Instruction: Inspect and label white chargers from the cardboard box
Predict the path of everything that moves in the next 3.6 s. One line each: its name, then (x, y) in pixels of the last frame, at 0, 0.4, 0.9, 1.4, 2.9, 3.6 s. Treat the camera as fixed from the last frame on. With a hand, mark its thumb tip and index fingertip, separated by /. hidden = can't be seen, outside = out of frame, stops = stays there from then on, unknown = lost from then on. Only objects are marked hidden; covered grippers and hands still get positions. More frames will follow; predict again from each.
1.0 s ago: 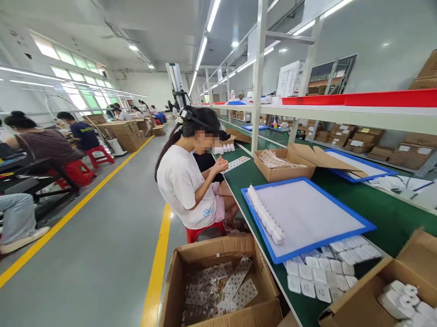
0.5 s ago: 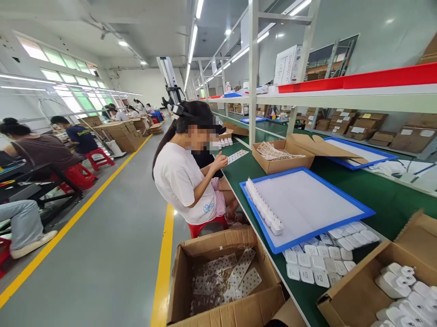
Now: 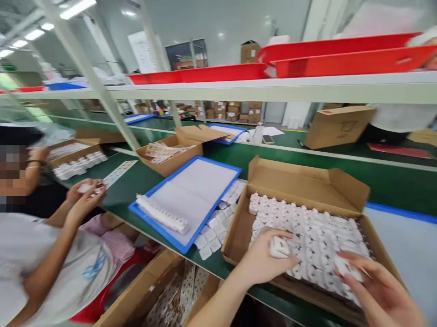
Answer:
white USB charger: (280, 247) (247, 268) (249, 296) (252, 304) (258, 288) (260, 292)
white charger faceplate: (347, 268) (282, 275) (278, 300) (278, 297) (296, 288) hidden
left hand: (297, 264)/(291, 242) (265, 272)/(262, 267) outside/(274, 282) outside/(278, 284) (278, 319)/(274, 280) (236, 290)/(278, 290)
right hand: (339, 272)/(346, 260) (285, 281)/(283, 274) (280, 297)/(277, 291) (283, 307)/(277, 284) (304, 304)/(297, 287) unknown

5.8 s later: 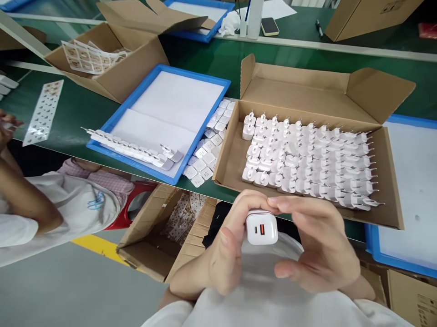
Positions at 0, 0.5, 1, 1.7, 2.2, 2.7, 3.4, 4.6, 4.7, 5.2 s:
white USB charger: (262, 226) (262, 230) (261, 230) (259, 233) (247, 225) (232, 222) (232, 218) (230, 215) (226, 214) (203, 209)
white charger faceplate: (262, 229) (262, 233) (261, 233) (261, 236) (247, 227) (232, 223) (231, 219) (226, 215) (222, 214) (198, 209)
left hand: (222, 228)/(280, 217) (219, 228)/(277, 227) (218, 231)/(281, 222) (250, 224)/(276, 223) (252, 219)/(262, 221) (237, 234)/(250, 209) (226, 209)/(245, 208) (224, 199)/(230, 207) (225, 203)/(232, 206) (201, 209)/(207, 191)
right hand: (282, 259)/(288, 216) (272, 243)/(267, 217) (277, 239)/(268, 236) (265, 242)/(296, 223) (256, 238)/(270, 214) (245, 226)/(230, 216) (242, 229)/(228, 211) (239, 225)/(235, 211) (238, 223)/(241, 203) (207, 218)/(198, 202)

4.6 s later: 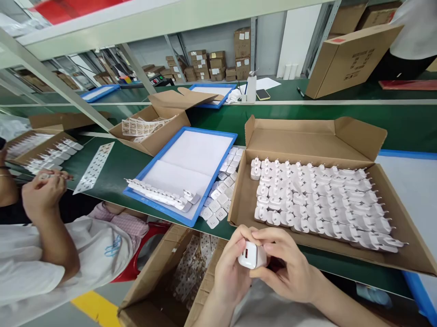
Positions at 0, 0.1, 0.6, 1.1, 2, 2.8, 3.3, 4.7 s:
white USB charger: (251, 255) (248, 254) (227, 249) (242, 216) (321, 193) hidden hidden hidden
white charger faceplate: (248, 255) (245, 254) (223, 249) (237, 215) hidden hidden hidden hidden
white USB charger: (192, 197) (192, 197) (192, 197) (192, 197) (201, 184) (282, 256) (268, 256) (267, 256)
tan adhesive backing paper: hidden hidden hidden hidden (206, 177) (284, 255) (274, 255) (268, 255)
left hand: (245, 239)/(251, 248) (246, 243)/(252, 246) (226, 249)/(229, 231) (190, 220)/(200, 202) (198, 185)/(200, 178) (280, 268)/(283, 235) (278, 273)/(274, 239) (271, 262)/(279, 238)
right hand: (260, 267)/(256, 250) (259, 264)/(260, 242) (232, 259)/(223, 242) (240, 220)/(231, 201) (304, 196)/(292, 180) (289, 283)/(294, 254) (293, 282)/(279, 275) (281, 267)/(275, 277)

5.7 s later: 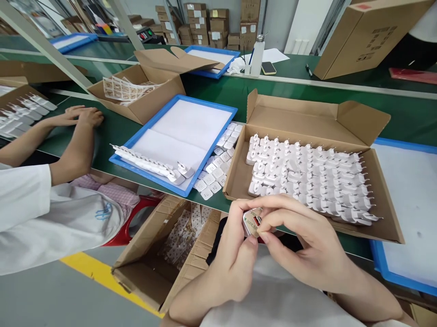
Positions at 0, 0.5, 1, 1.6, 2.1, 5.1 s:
white USB charger: (252, 223) (254, 221) (256, 228) (173, 224) hidden hidden
tan adhesive backing paper: (253, 222) (256, 217) (278, 202) hidden hidden hidden
left hand: (255, 229)/(264, 210) (255, 223)/(264, 205) (265, 246)/(268, 213) (182, 216)/(183, 217) unknown
right hand: (264, 233)/(260, 240) (268, 224)/(265, 233) (287, 192)/(284, 204) (273, 195)/(267, 192) (294, 175)/(289, 179) (369, 174)/(350, 176)

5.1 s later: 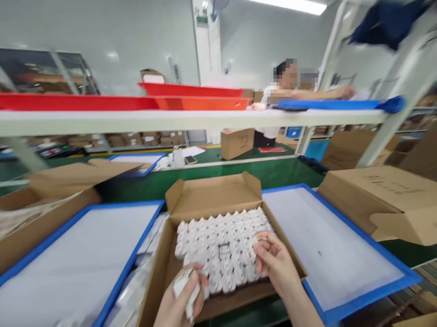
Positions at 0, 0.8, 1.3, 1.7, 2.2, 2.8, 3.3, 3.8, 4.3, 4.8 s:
white charger faceplate: (260, 243) (238, 274) (232, 284) (229, 311) (221, 314) outside outside outside outside outside
right hand: (254, 242)/(255, 242) (236, 283)/(231, 280) (234, 300)/(231, 278) (236, 323)/(228, 296) (233, 319)/(222, 297) outside outside outside outside outside

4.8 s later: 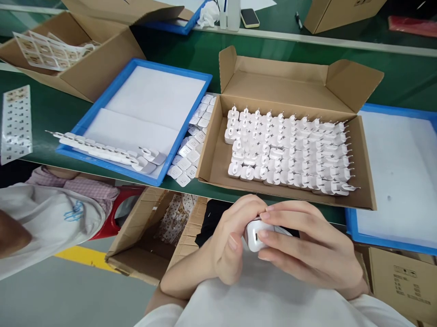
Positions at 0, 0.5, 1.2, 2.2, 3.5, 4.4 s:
white USB charger: (257, 234) (256, 233) (255, 235) (254, 240) (249, 240) (253, 235)
white charger faceplate: (259, 235) (256, 235) (255, 237) (255, 242) (246, 242) (253, 237)
left hand: (237, 242)/(276, 230) (242, 219)/(273, 230) (247, 221)/(266, 236) (262, 236)/(265, 242) (223, 219)/(258, 241) (252, 219)/(264, 238)
right hand: (271, 246)/(261, 241) (266, 245)/(268, 232) (265, 246)/(266, 244) (265, 251)/(276, 252) (257, 254)/(264, 259) (260, 247)/(262, 230)

